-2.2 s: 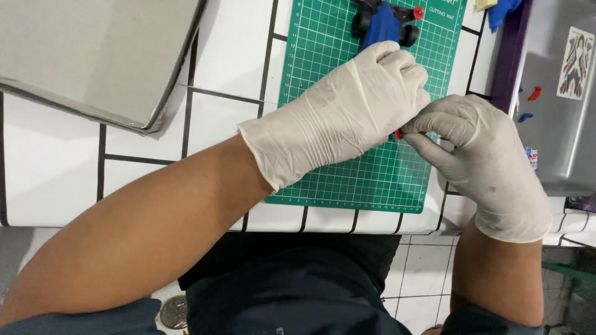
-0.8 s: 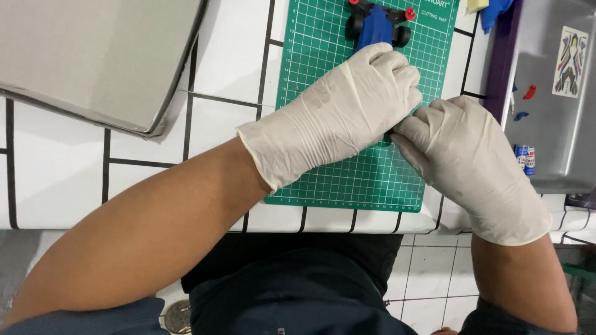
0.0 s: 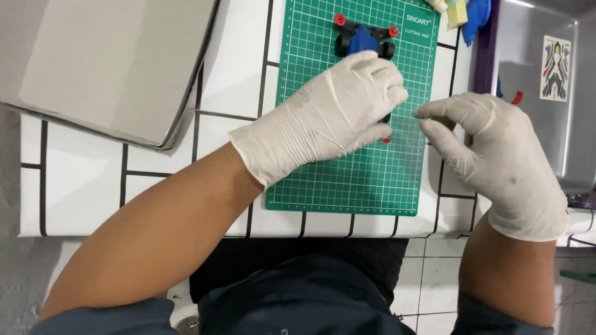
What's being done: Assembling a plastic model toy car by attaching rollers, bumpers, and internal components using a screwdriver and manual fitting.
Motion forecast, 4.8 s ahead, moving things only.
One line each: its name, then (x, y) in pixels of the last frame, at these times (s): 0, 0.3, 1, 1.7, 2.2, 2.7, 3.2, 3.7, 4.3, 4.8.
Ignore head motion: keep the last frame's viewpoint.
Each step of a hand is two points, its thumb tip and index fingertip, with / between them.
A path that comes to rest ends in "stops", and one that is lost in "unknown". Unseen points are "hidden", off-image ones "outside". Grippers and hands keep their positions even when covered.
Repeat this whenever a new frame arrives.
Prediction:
blue model toy car: (363, 65) (360, 76) (360, 76) (360, 76) (360, 76) (360, 76) (360, 76) (352, 73) stops
right hand: (421, 123)/(420, 116) (352, 112)/(354, 101) (304, 108)/(311, 108) (393, 31)/(397, 33) (390, 40)/(396, 33) (396, 9)/(402, 12) (343, 7)/(344, 7) (337, 12)/(336, 10) (340, 12)/(340, 16) (340, 14)/(342, 15)

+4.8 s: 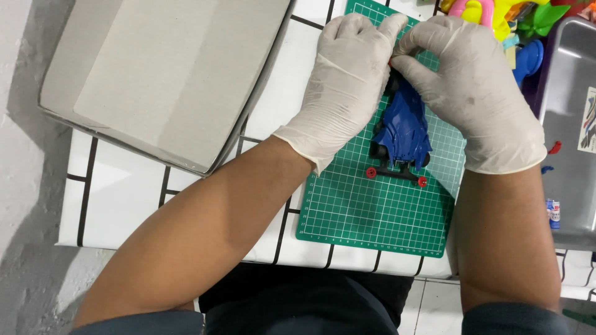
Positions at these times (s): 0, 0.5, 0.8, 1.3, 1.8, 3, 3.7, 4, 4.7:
left hand: (376, 49)/(401, 22) (374, 56)/(400, 21) (372, 56)/(401, 20) (376, 60)/(402, 19) (349, 44)/(390, 5) (420, 44)/(414, 58) (452, 116)/(456, 122) (445, 122)/(446, 133) (353, 142)/(362, 131)
right hand: (397, 57)/(399, 58) (405, 58)/(408, 58) (403, 56)/(400, 53) (401, 53)/(405, 56) (411, 64)/(406, 59) (408, 115)/(411, 113) (457, 110)/(464, 110) (442, 121)/(453, 120) (363, 169)/(371, 170)

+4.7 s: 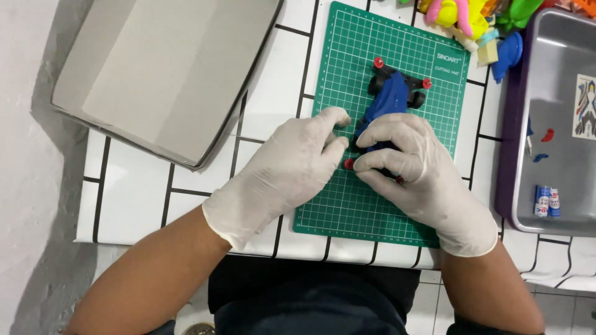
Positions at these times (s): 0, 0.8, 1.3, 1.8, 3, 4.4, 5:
blue model toy car: (386, 112) (384, 112) (383, 110) (383, 112) (395, 111) (392, 136) (392, 140)
blue-handled screwdriver: (529, 134) (529, 134) (529, 134) (529, 134) (529, 134) (490, 47) (478, 54)
left hand: (342, 139)/(351, 130) (337, 145)/(359, 143) (338, 144)/(356, 150) (336, 142)/(359, 138) (340, 145)/(367, 136) (423, 110)/(427, 81) (423, 115)/(426, 82)
right hand: (354, 165)/(360, 165) (350, 162)/(352, 158) (347, 161)/(351, 158) (347, 159)/(351, 159) (345, 168)/(360, 170) (480, 53)/outside (466, 63)/(523, 6)

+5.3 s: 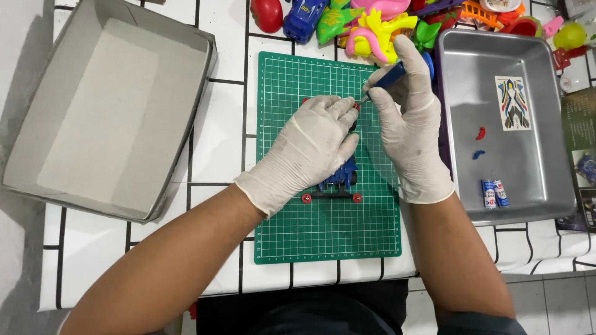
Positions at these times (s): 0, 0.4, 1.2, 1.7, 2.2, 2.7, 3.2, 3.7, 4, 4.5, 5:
blue model toy car: (339, 163) (340, 164) (331, 147) (329, 148) (326, 152) (323, 153) (321, 156) (328, 140) stops
blue-handled screwdriver: (386, 80) (388, 79) (364, 77) (325, 73) (314, 81) (314, 80) (375, 81) (397, 191) (395, 197) (392, 201) (393, 208)
left hand: (360, 137)/(357, 107) (360, 137)/(357, 107) (300, 103)/(306, 81) (309, 108)/(313, 92) (309, 108)/(309, 95) (309, 108)/(309, 96) (309, 107)/(312, 78) (353, 209)/(358, 186) (348, 206)/(356, 190) stops
right hand: (374, 88)/(400, 42) (375, 87)/(399, 45) (347, 90)/(385, 39) (317, 87)/(331, 38) (311, 92)/(313, 49) (306, 89)/(312, 53) (353, 96)/(380, 71) (387, 202)/(421, 174) (383, 207)/(416, 186) (389, 211)/(415, 191) (383, 215)/(410, 194)

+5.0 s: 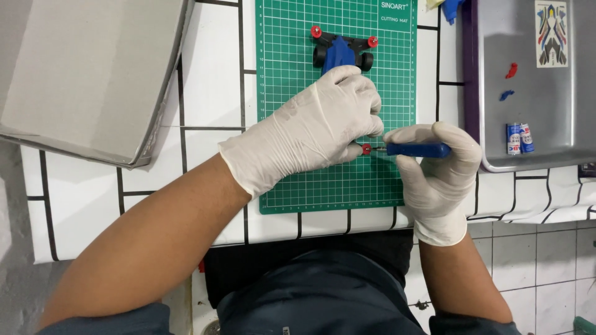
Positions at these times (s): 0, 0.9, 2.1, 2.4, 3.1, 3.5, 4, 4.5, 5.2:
blue model toy car: (340, 76) (338, 92) (334, 82) (335, 83) (336, 82) (336, 83) (336, 86) (339, 100) (339, 100)
blue-handled screwdriver: (414, 150) (408, 134) (330, 131) (329, 132) (332, 134) (331, 138) (328, 139) (507, 80) (488, 108)
left hand: (358, 154)/(371, 132) (323, 54)/(314, 46) (307, 111)/(306, 141) (307, 110)/(306, 141) (308, 110)/(305, 143) (307, 111)/(302, 146) (303, 113)/(302, 148) (300, 114)/(311, 133) (292, 73)/(290, 73)
right hand: (403, 157)/(438, 130) (395, 146)/(426, 105) (332, 142)/(345, 105) (330, 143)/(343, 106) (331, 142)/(350, 112) (334, 145)/(343, 114) (329, 146)/(337, 111) (511, 93)/(512, 64) (363, 173)/(380, 110)

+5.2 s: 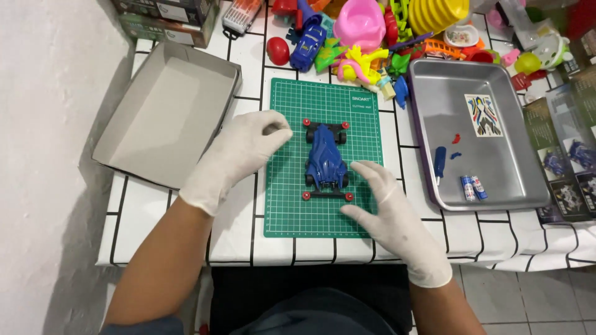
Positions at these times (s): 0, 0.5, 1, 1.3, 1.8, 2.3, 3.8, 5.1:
blue model toy car: (326, 159) (327, 158) (330, 158) (331, 158) (333, 157) (333, 157) (336, 159) (387, 164)
gray cardboard box: (170, 114) (170, 114) (170, 114) (170, 114) (170, 114) (170, 114) (170, 114) (295, 139)
left hand: (289, 135)/(289, 136) (313, 174)/(302, 148) (323, 178)/(322, 149) (321, 176)/(323, 149) (322, 175)/(326, 148) (323, 177)/(330, 149) (328, 192)/(322, 155) (341, 160)/(338, 156)
right hand: (343, 205)/(352, 160) (322, 190)/(342, 146) (325, 186)/(347, 150) (324, 184)/(348, 151) (327, 181)/(346, 147) (328, 182)/(346, 150) (330, 203)/(363, 152) (387, 206)/(410, 164)

